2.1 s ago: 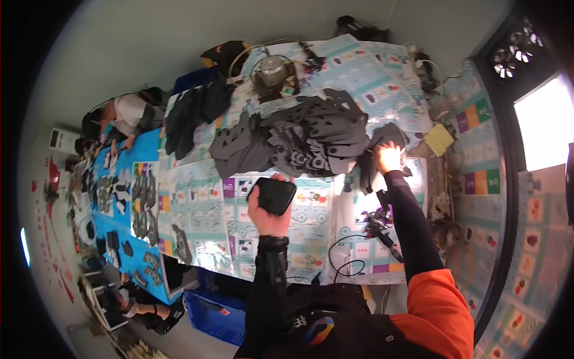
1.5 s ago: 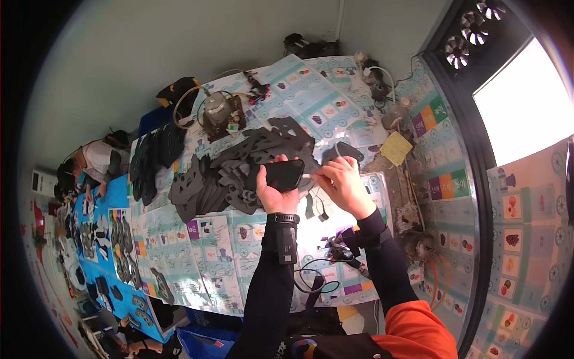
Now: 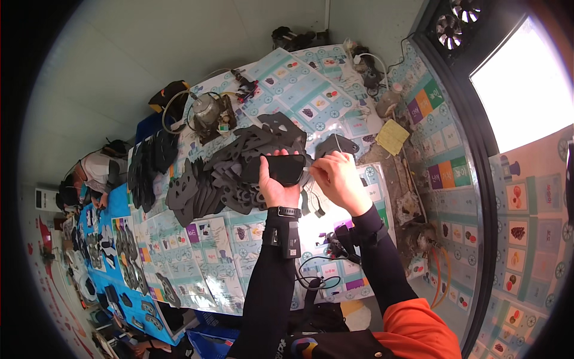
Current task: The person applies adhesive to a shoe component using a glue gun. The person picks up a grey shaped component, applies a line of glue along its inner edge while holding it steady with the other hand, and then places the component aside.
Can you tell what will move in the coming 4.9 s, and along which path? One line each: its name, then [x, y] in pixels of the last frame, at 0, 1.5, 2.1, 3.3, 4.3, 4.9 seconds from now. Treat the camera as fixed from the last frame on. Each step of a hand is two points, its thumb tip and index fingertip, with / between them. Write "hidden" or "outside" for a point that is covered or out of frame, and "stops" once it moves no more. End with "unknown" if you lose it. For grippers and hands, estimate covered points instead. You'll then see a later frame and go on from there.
black smartphone: [283, 169] [322, 109] stops
left hand: [257, 156]/[269, 153] outside [182, 327]/[174, 319] [252, 356]/[245, 350] outside/[252, 346] outside
right hand: [313, 171]/[316, 173] [283, 101]/[284, 73] unknown

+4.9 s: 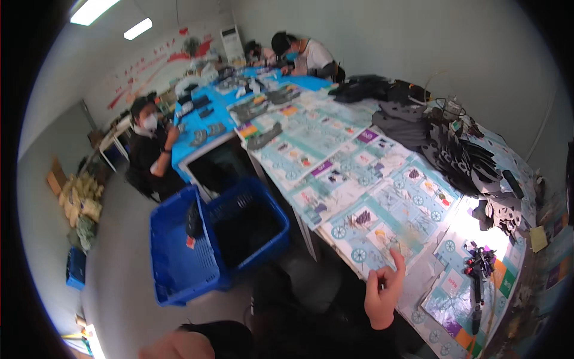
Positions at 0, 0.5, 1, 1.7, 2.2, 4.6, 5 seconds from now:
left hand: outside [318, 197]/[321, 239] [243, 84]/[240, 92] [330, 217]/[331, 217] [97, 208]/[124, 232] [182, 260]/[135, 246] [219, 277]/[204, 247]
right hand: [372, 273]/[389, 251] [378, 269]/[382, 260] [372, 272]/[373, 267] [383, 273]/[380, 272] [382, 279]/[381, 279] [500, 141]/[500, 138] [492, 177]/[491, 165]

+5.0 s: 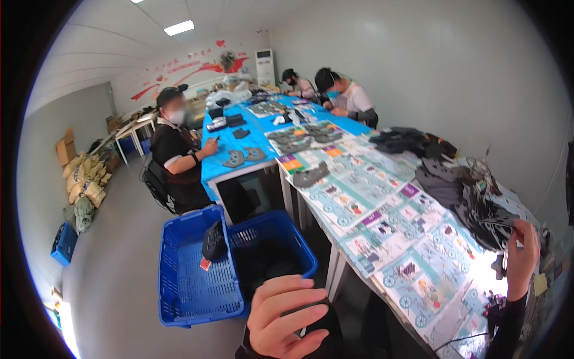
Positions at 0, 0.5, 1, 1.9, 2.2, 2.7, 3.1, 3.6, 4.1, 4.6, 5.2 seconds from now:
grey shoe component with cutouts: hidden [463, 280] [436, 300] [394, 256] [420, 258] [401, 260] [383, 265] [372, 258] [405, 276] [432, 306] [426, 287]
left hand: [327, 331]/[320, 305] outside [378, 339]/[390, 317] [409, 226]/[435, 218] [396, 249]/[422, 241] [363, 252]/[376, 255] [357, 275]/[367, 261] [354, 264]/[360, 257] [380, 265]/[388, 263] [415, 296]/[415, 287] [408, 279]/[408, 274]
right hand: [518, 237]/[519, 228] [479, 308]/[484, 300] [431, 336]/[435, 332] unknown

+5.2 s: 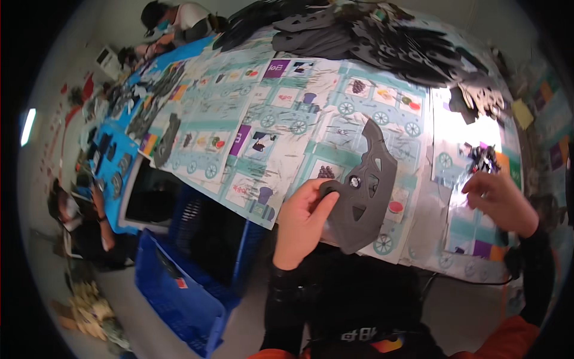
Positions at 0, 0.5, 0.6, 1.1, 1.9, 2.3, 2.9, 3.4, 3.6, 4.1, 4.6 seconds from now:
grey shoe component with cutouts: [366, 192] [373, 179] [374, 179] [383, 181] [378, 179] stops
black glue gun with hoses: [483, 162] [485, 173] [484, 169] [480, 164] [424, 187] [426, 183] [420, 189] [417, 200] [417, 203] [436, 196] [443, 182]
left hand: [331, 197]/[328, 186] [343, 185]/[337, 168] [343, 187]/[337, 169] [357, 190]/[350, 177] [358, 192]/[352, 171] unknown
right hand: [470, 198]/[467, 192] [485, 204]/[498, 170] [486, 197]/[494, 166] [494, 204]/[470, 179] [436, 219]/[416, 187] [430, 215]/[419, 180] [423, 217]/[414, 193] [425, 226]/[413, 203] [426, 228]/[415, 210] [440, 226]/[428, 191] [442, 212]/[436, 182]

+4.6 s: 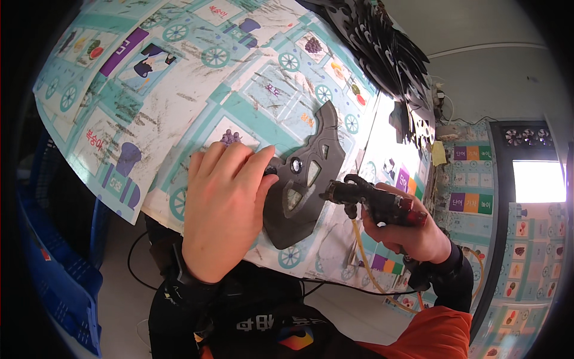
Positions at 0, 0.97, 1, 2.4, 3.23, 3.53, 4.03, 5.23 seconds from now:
grey shoe component with cutouts: [305, 178] [305, 177] [305, 176] [305, 177] [305, 176] [305, 176] [305, 176] [72, 45]
black glue gun with hoses: [377, 202] [392, 174] [393, 174] [387, 183] [376, 183] [374, 198] [367, 203] [387, 184]
right hand: [367, 233]/[362, 194] [381, 203]/[376, 191] [381, 201]/[377, 191] [376, 211]/[371, 193] [365, 213]/[360, 197] [364, 229]/[353, 199] [358, 238]/[349, 196] [384, 205]/[393, 182]

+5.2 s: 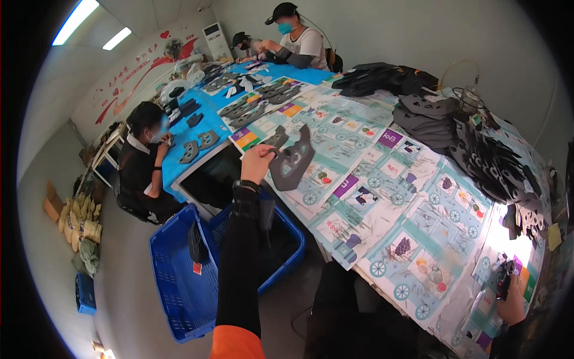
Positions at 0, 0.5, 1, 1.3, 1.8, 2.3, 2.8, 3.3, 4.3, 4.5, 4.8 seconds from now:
black glue gun with hoses: [506, 278] [500, 283] [496, 280] [496, 281] [506, 275] [502, 276] [476, 297] [465, 309] [468, 301] [471, 297] [475, 292]
grey shoe component with cutouts: hidden hidden hidden [460, 175] [448, 197] [440, 255] [444, 270] stops
left hand: [274, 155]/[274, 150] [372, 143]/[371, 139] [452, 161]/[449, 165] [449, 157]/[444, 161] [419, 209]/[416, 180] [420, 273]/[423, 257] [427, 276]/[425, 265] stops
right hand: [503, 298]/[511, 275] [493, 305]/[504, 285] [488, 306]/[501, 285] [488, 304]/[501, 287] [504, 297]/[508, 282] [500, 302]/[489, 285] [470, 314]/[468, 303] [464, 323]/[458, 310] [465, 317]/[462, 300] [466, 313]/[465, 295] [470, 311]/[471, 288]

